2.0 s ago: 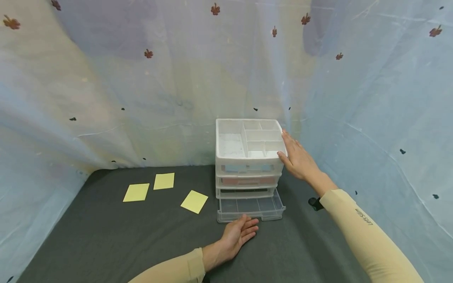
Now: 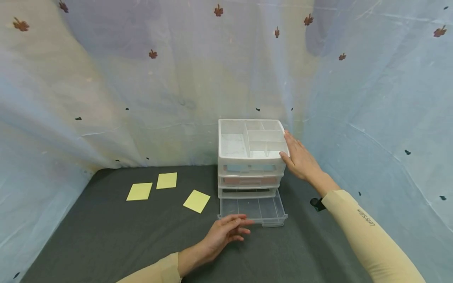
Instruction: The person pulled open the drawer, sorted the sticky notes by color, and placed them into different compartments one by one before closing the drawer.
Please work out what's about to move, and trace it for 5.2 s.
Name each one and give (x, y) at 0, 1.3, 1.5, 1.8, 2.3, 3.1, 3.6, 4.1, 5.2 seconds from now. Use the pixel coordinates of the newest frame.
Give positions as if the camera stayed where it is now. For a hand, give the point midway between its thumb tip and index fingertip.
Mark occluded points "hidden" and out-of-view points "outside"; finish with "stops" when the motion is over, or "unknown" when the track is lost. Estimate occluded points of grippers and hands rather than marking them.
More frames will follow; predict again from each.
left hand: (243, 219) (201, 185) (198, 186) (197, 190) (194, 196) (194, 197) (194, 197) (192, 194) (193, 189)

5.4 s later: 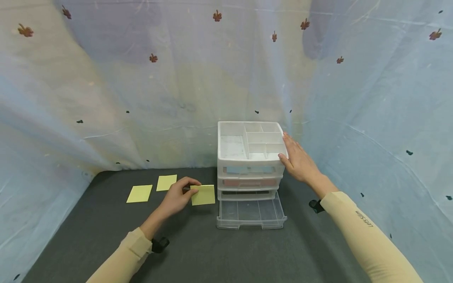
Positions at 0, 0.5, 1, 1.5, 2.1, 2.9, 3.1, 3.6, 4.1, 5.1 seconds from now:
yellow sticky note pad: (203, 195) (215, 194) (227, 198) (239, 203) (250, 206) (263, 208) (265, 209) (269, 212) stops
left hand: (196, 189) (208, 188) (221, 191) (234, 198) (245, 200) (258, 201) (260, 202) (264, 206) (264, 205) (260, 209)

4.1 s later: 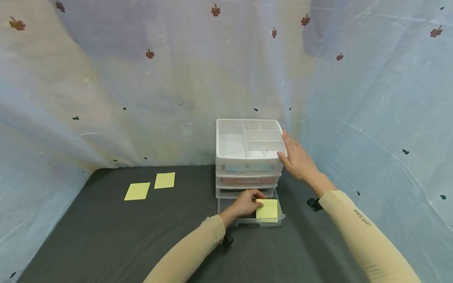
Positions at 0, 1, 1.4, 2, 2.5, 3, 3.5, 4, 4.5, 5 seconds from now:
left hand: (262, 203) (259, 207) (259, 205) (257, 204) (247, 200) (227, 190) (204, 186) (186, 185) (173, 180) (165, 177)

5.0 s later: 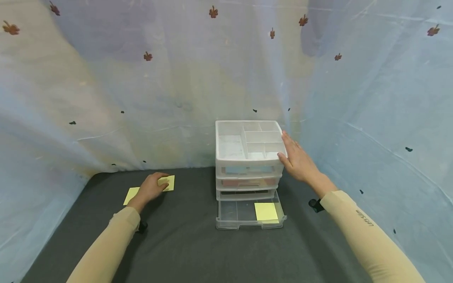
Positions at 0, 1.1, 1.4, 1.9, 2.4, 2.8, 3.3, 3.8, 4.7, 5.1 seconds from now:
yellow sticky note pad: (166, 183) (165, 184) (165, 186) (165, 187) (169, 188) (172, 188) (180, 187) (190, 188) (210, 193) (222, 195)
left hand: (165, 180) (158, 183) (159, 185) (158, 182) (160, 182) (162, 180) (168, 179) (177, 181) (199, 185) (211, 188)

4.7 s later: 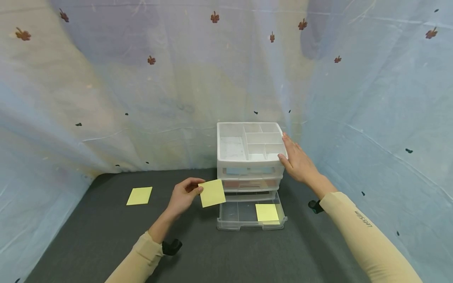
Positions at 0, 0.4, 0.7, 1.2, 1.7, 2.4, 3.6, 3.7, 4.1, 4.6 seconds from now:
yellow sticky note pad: (212, 193) (223, 195) (230, 197) (241, 202) (249, 209) stops
left hand: (200, 186) (212, 188) (220, 190) (233, 195) (241, 201) (242, 206) (241, 208) (241, 208) (243, 205) (234, 199)

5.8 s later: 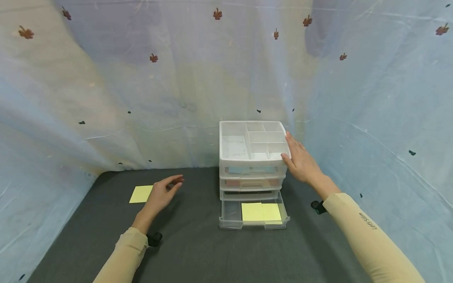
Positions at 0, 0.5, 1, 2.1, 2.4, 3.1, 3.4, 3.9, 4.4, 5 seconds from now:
yellow sticky note pad: (142, 194) (142, 194) (142, 194) (142, 195) (142, 198) (142, 199) (141, 199) (143, 201) (156, 196) (173, 187)
left hand: (179, 180) (156, 180) (141, 185) (136, 193) (135, 195) (132, 193) (132, 194) (135, 195) (146, 189) (163, 180)

